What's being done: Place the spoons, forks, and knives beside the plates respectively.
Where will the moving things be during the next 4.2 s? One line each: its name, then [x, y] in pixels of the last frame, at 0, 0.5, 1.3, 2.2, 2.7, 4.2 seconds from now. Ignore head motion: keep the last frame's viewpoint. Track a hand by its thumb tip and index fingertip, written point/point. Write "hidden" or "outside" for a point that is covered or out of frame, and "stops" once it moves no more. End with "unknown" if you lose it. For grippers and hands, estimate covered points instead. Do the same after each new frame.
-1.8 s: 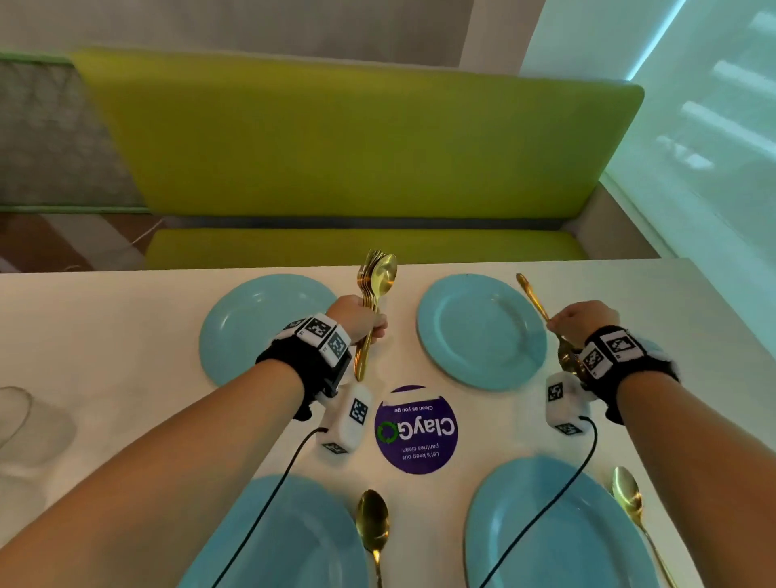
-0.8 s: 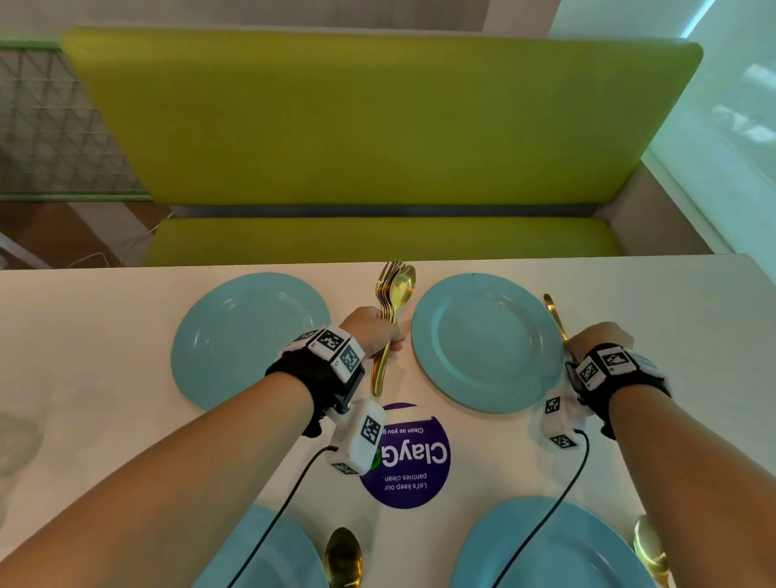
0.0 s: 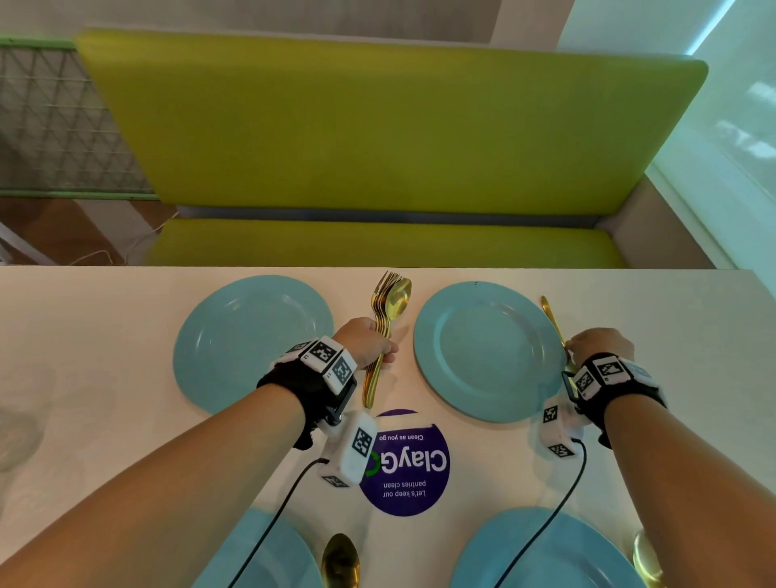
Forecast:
gold spoon: [561, 338] [559, 348] [556, 366] stops
gold spoon: [386, 332] [375, 366] hidden [347, 347] [339, 344] [338, 336]
bunch of gold forks: [380, 335] [364, 357] [167, 447] [205, 338] [222, 334] [226, 332]
left hand: [386, 347]/[390, 340] [370, 371]/[375, 365] [178, 474]/[181, 485] [214, 339]/[212, 342] [223, 333]/[241, 332] [235, 337]/[236, 341]
right hand: [572, 348]/[577, 360] [480, 337]/[480, 335] [187, 474]/[192, 462] [347, 349]/[355, 334] [334, 349]/[344, 345] [341, 333]/[350, 344]

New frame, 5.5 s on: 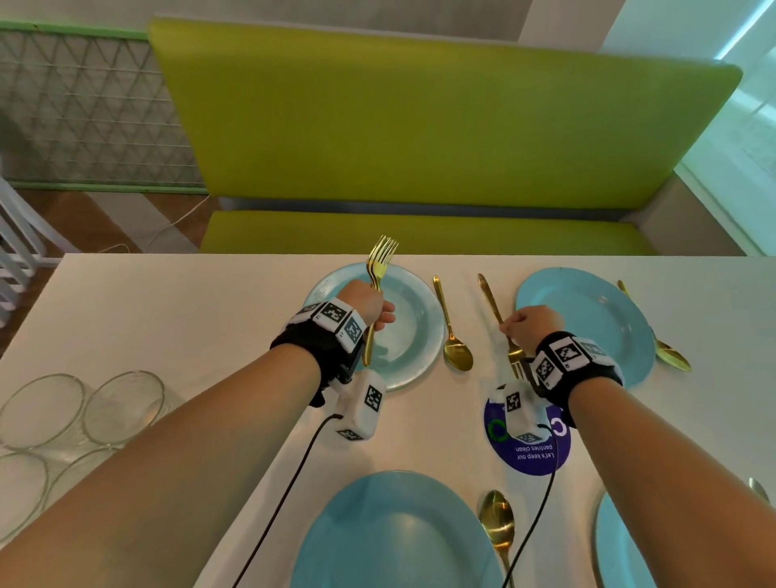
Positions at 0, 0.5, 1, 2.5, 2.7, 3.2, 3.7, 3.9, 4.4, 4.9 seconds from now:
bunch of gold forks: [375, 298] [378, 300] [381, 300] [354, 331] [319, 369] [174, 410] [153, 346] [153, 329] [186, 301] [192, 298]
gold fork: hidden hidden hidden [375, 333] [350, 372] [224, 437] [297, 367] [297, 354] [287, 340] [294, 329]
left hand: [377, 295]/[383, 298] [381, 296]/[383, 297] [385, 298]/[391, 299] [370, 341]/[368, 328] [341, 391]/[339, 383] [188, 413]/[190, 433] [161, 340]/[176, 354] [166, 320]/[159, 331] [186, 290]/[205, 298] [193, 288]/[209, 292]
right hand: [503, 323]/[503, 331] [500, 323]/[503, 321] [503, 329]/[521, 336] [432, 326]/[437, 322] [358, 371]/[353, 361] [230, 431]/[236, 423] [298, 363]/[307, 378] [297, 356]/[309, 360] [290, 342]/[296, 350] [290, 329]/[305, 337]

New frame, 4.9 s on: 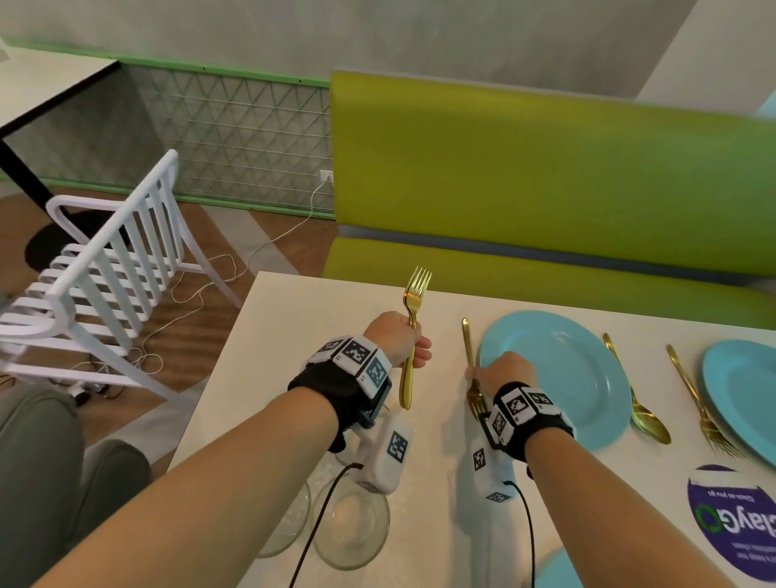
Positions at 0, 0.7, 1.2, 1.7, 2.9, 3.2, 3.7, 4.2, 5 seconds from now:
bunch of gold forks: [411, 335] [422, 348] [518, 477] outside hidden hidden hidden hidden hidden
left hand: [418, 325]/[422, 330] [429, 341]/[431, 341] [516, 484]/[538, 493] outside outside outside outside outside outside
right hand: [467, 370]/[488, 382] [462, 361]/[481, 381] [529, 449]/[537, 485] outside outside outside outside outside outside

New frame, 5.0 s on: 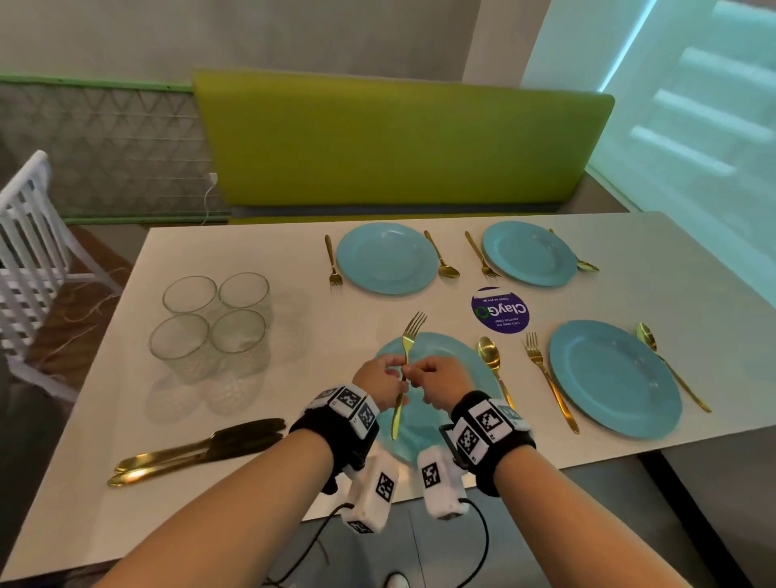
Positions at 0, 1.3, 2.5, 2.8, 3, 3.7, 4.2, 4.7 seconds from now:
gold fork: [405, 371] [341, 402] [354, 402] [353, 404] [346, 404] [339, 400] stops
bunch of gold knives: [200, 452] [200, 452] [200, 452] [200, 452] [200, 452] [227, 442] [223, 444] [226, 433]
left hand: [403, 389]/[406, 364] [264, 401]/[270, 390] [265, 402]/[273, 393] [260, 407]/[269, 397] [252, 412]/[252, 397] [175, 454]/[183, 454] [179, 455]/[187, 445] [185, 451]/[195, 432]
right hand: [403, 368]/[407, 384] [346, 407]/[359, 409] [358, 405]/[381, 411] [356, 405]/[377, 413] [353, 396]/[368, 417] [316, 430]/[334, 438] [303, 440]/[318, 447] [289, 453]/[301, 459]

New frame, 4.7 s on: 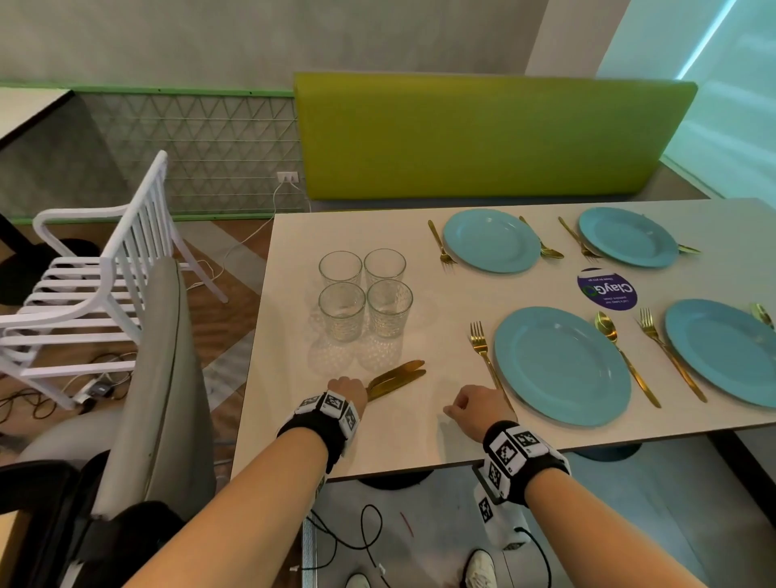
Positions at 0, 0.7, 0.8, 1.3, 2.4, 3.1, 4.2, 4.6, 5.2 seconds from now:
bunch of gold knives: [367, 390] [429, 379] [430, 380] [422, 370] [424, 357] [421, 356] [438, 352] [463, 343] [554, 308]
gold knife: hidden hidden hidden [458, 374] [476, 372] [477, 371] [480, 356] stops
gold knife: hidden hidden hidden hidden hidden hidden [451, 345] [472, 341] [609, 329]
left hand: [353, 398]/[353, 385] [434, 392]/[435, 391] [435, 391]/[436, 390] [429, 388]/[433, 383] [429, 365]/[435, 366] [425, 363]/[430, 366] [443, 364]/[454, 365] [463, 361]/[476, 356] [541, 328]/[552, 321]
right hand: [445, 403]/[457, 408] [434, 385]/[432, 398] [435, 384]/[435, 398] [456, 375]/[456, 387] [482, 377]/[487, 384] [486, 374]/[490, 379] [445, 349]/[445, 375] [463, 349]/[463, 360] [595, 332]/[588, 340]

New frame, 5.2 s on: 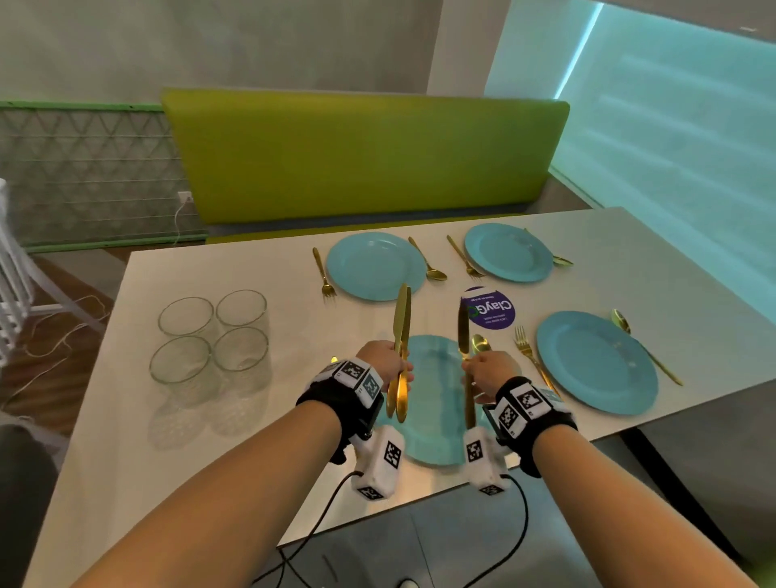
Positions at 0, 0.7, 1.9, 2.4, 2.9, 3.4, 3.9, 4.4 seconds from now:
bunch of gold knives: [400, 352] [437, 343] [444, 343] [444, 343] [446, 343] [446, 343] [441, 336] [408, 305]
gold knife: [467, 363] [527, 372] [533, 371] [535, 372] [538, 373] [529, 363] stops
left hand: [403, 368]/[410, 361] [437, 358]/[447, 349] [446, 354]/[453, 348] [448, 354]/[450, 352] [448, 353]/[456, 351] [450, 354]/[451, 351] [438, 354]/[453, 355] [406, 316]/[412, 328]
right hand: [461, 363]/[457, 370] [535, 373]/[535, 382] [539, 374]/[541, 382] [541, 374]/[543, 382] [543, 375]/[545, 383] [531, 365]/[537, 372] [455, 346]/[438, 342] [419, 322]/[410, 322]

